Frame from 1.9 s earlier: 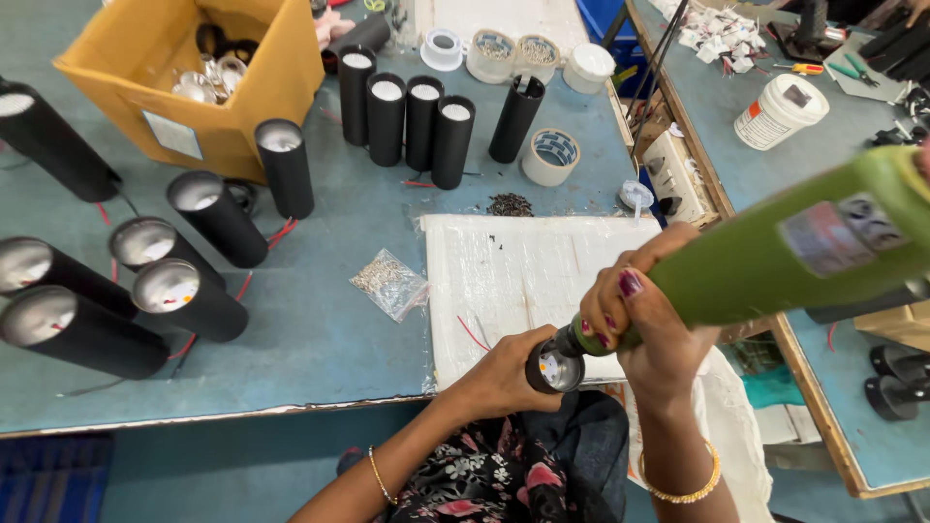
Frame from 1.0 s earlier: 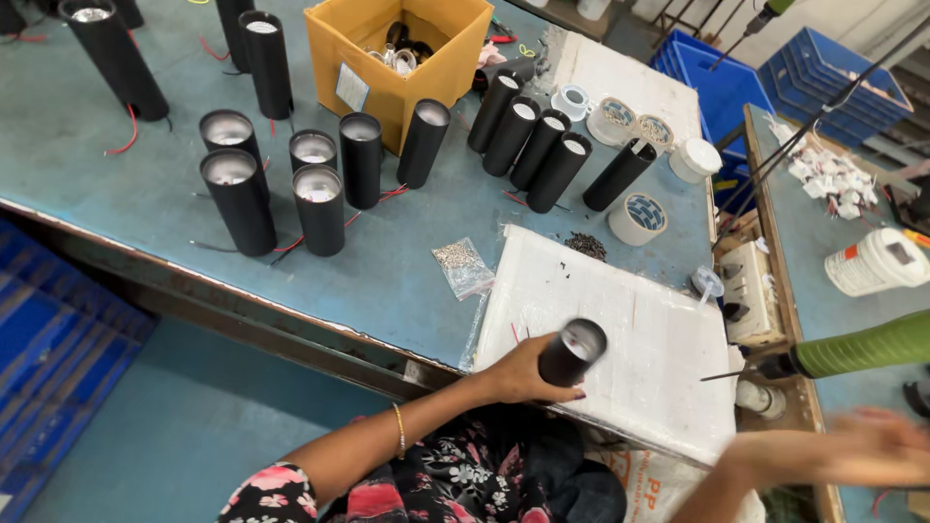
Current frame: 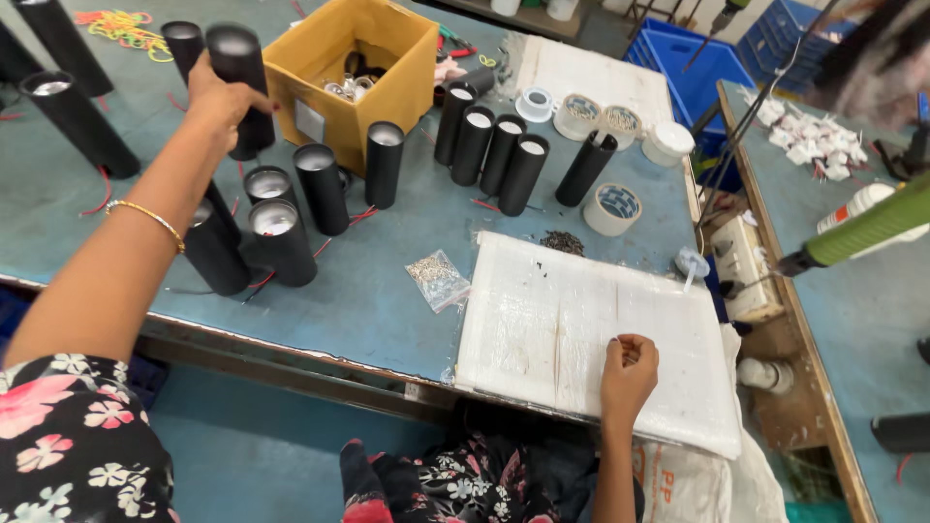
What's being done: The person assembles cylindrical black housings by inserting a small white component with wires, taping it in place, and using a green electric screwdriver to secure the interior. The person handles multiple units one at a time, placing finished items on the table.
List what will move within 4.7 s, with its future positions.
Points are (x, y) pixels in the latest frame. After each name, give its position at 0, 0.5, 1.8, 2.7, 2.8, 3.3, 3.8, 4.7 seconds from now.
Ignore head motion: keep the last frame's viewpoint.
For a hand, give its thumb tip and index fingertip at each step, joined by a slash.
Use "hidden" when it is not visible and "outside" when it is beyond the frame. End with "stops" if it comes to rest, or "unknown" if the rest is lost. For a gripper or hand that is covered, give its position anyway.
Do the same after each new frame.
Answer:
green electric screwdriver: (869, 228) (869, 228) (869, 228) (869, 228) (869, 228) (869, 228) outside (900, 374)
black cylindrical housing: (240, 90) (272, 133) hidden hidden hidden hidden hidden hidden
black cylindrical housing: (901, 433) (901, 433) (901, 433) (863, 415) (809, 423) (589, 367) (597, 374) (588, 394)
left hand: (287, 103)/(233, 35) (302, 143)/(280, 105) (479, 368)/(486, 368) (490, 356)/(492, 351) (519, 368)/(525, 350) (598, 396)/(649, 369) (594, 397)/(627, 377) (580, 415)/(620, 395)
right hand: (616, 342)/(621, 340) (616, 347)/(618, 347) (589, 402)/(598, 395) (835, 394)/(879, 393) (782, 412)/(823, 395) (573, 391)/(590, 359) outside outside/(920, 360)

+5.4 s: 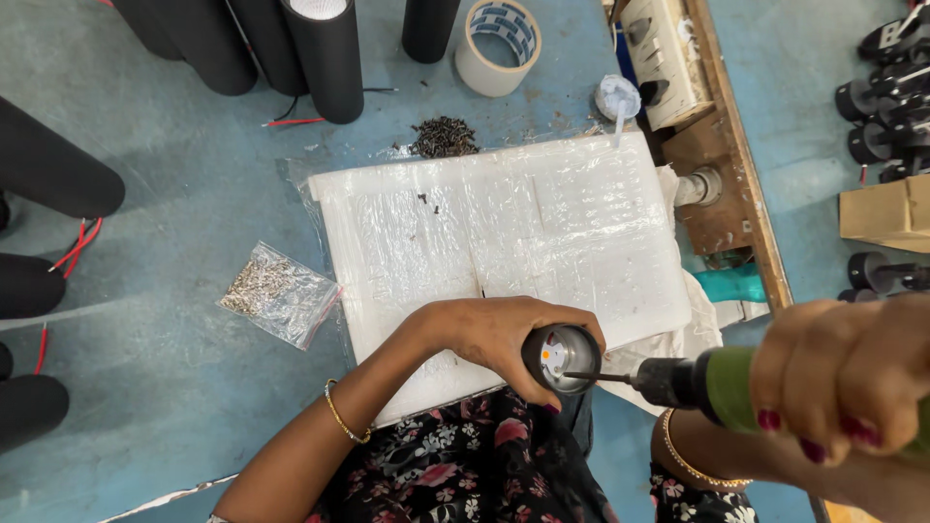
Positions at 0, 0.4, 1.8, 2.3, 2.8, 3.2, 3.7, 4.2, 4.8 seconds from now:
green electric screwdriver: (792, 392) (763, 378) hidden hidden (717, 291) (744, 346) (743, 374) (731, 341) (725, 350)
black cylindrical housing: (559, 357) (559, 360) (547, 321) (550, 316) (542, 331) (537, 344) stops
left hand: (546, 413)/(592, 367) (548, 417)/(594, 369) (571, 347)/(611, 311) (576, 340)/(618, 303) (567, 358)/(604, 319) (549, 379)/(592, 336) (547, 391)/(591, 343) (550, 392)/(593, 342) (548, 381)/(595, 334)
right hand: (859, 429)/(908, 438) (833, 446)/(890, 453) unknown

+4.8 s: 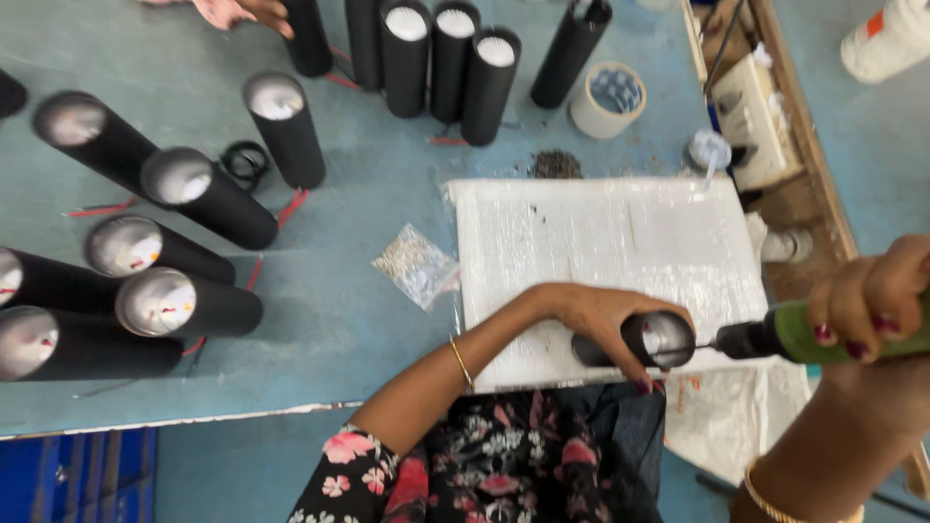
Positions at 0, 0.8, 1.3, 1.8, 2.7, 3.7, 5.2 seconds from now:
green electric screwdriver: (828, 328) outside outside outside (905, 269) outside (888, 325)
black cylindrical housing with white insert: (305, 35) (305, 35) outside (247, 38) outside hidden hidden
left hand: (638, 385)/(686, 350) (527, 18)/outside (341, 14)/outside (42, 112)/(48, 37) (280, 167)/(251, 103) (625, 261)/(637, 249) (615, 390)/(673, 367)
right hand: outside/(908, 327) outside/(911, 258) (918, 254)/(902, 235) unknown

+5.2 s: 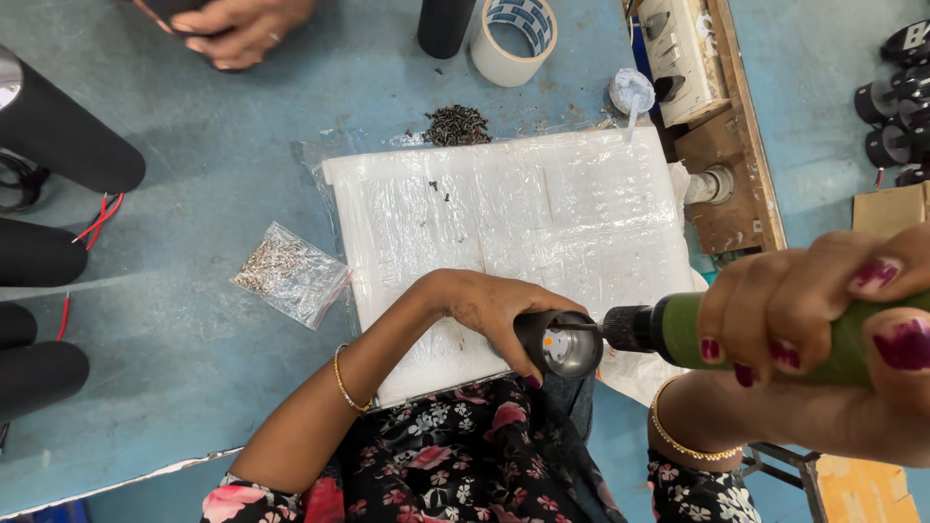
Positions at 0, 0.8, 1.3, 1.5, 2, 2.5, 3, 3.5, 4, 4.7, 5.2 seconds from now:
green electric screwdriver: (792, 337) (783, 346) (765, 348) (803, 343) (844, 346) (769, 341) (748, 361) (863, 323) (855, 111) stops
black cylindrical housing: (555, 343) (551, 341) (551, 343) (552, 342) (553, 344) (552, 344) (552, 341) (551, 349) (545, 385) (555, 374) (558, 376)
left hand: (528, 387)/(589, 348) (530, 382)/(589, 345) (532, 385)/(592, 344) (532, 386)/(597, 340) (531, 386)/(598, 337) (531, 387)/(594, 344) (531, 384)/(595, 338) (520, 383)/(592, 342) (502, 414)/(585, 395) (519, 406)/(593, 363) (521, 408)/(590, 369)
right hand: (883, 328)/(871, 281) (804, 283)/(772, 303) (841, 293)/(810, 293) (906, 302)/(862, 312) outside/(912, 331) (890, 277)/(832, 334) (844, 355)/(826, 323) outside (851, 318)/(858, 288) (554, 382)/(561, 366) (566, 393)/(565, 374)

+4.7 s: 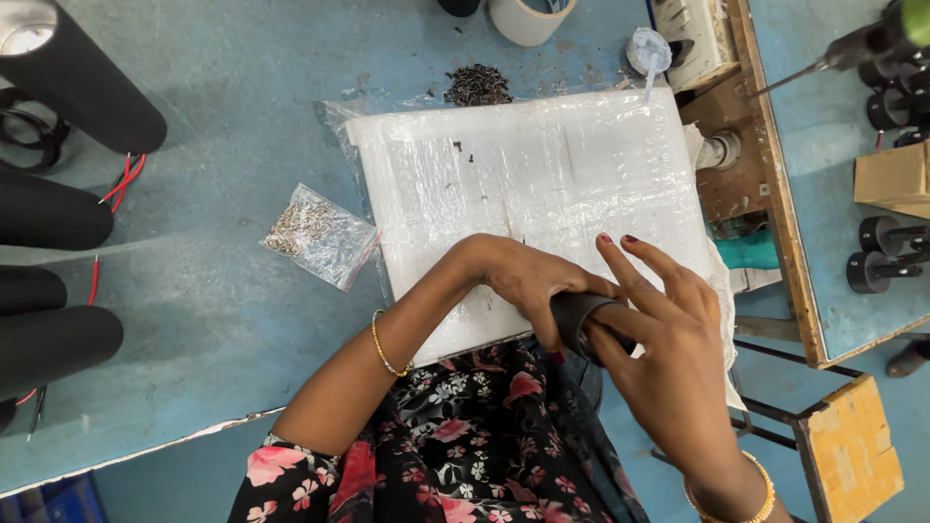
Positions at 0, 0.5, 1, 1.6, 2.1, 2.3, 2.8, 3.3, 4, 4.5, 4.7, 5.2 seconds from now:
black cylindrical housing: (584, 323) (588, 324) (578, 328) (587, 331) (590, 318) (583, 274) (577, 227) (591, 202) (533, 236) (545, 252) stops
left hand: (549, 355)/(616, 316) (551, 357)/(613, 321) (543, 359)/(611, 325) (547, 364)/(616, 323) (560, 349)/(608, 312) (571, 310)/(623, 262) (573, 260)/(626, 198) (569, 237)/(603, 204) (272, 345)/(284, 348) (229, 333)/(241, 328) (233, 335)/(242, 327) (454, 383)/(463, 349)
right hand: (589, 326)/(594, 310) (601, 335)/(599, 317) (594, 339)/(600, 328) (603, 351)/(606, 340) (605, 329)/(603, 308) (655, 267)/(649, 240) (630, 64)/(649, 22) (567, 213)/(609, 174) (477, 242)/(545, 206) (460, 327)/(500, 308) (447, 342)/(469, 314) (505, 328)/(496, 320)

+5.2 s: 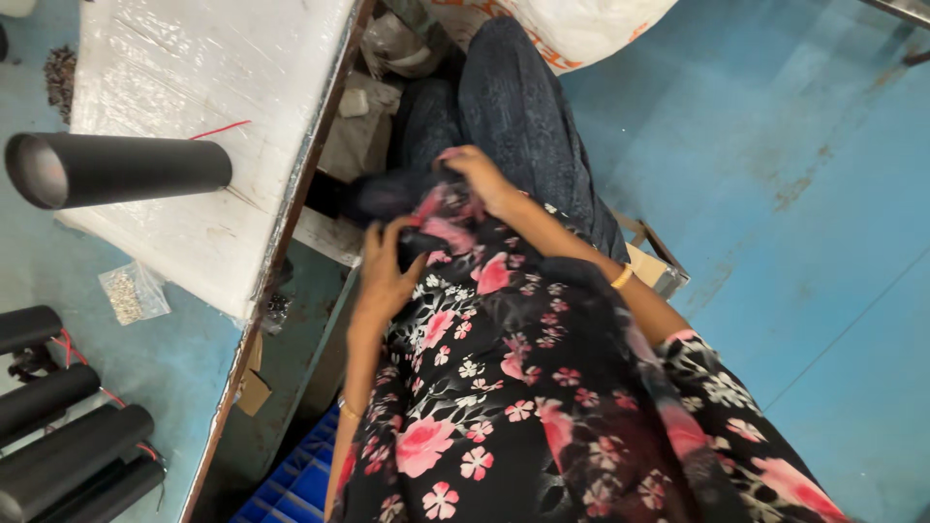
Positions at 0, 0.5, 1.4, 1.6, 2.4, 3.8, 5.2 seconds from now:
black cylindrical housing: (119, 169) (119, 169) (223, 172) (229, 173) (229, 161) (220, 155) (230, 157)
left hand: (417, 252)/(398, 222) (405, 256)/(383, 219) (282, 190)/(232, 128) (285, 216)/(250, 134) (285, 215)/(257, 125) stops
right hand: (445, 160)/(435, 162) (465, 175)/(460, 158) outside unknown

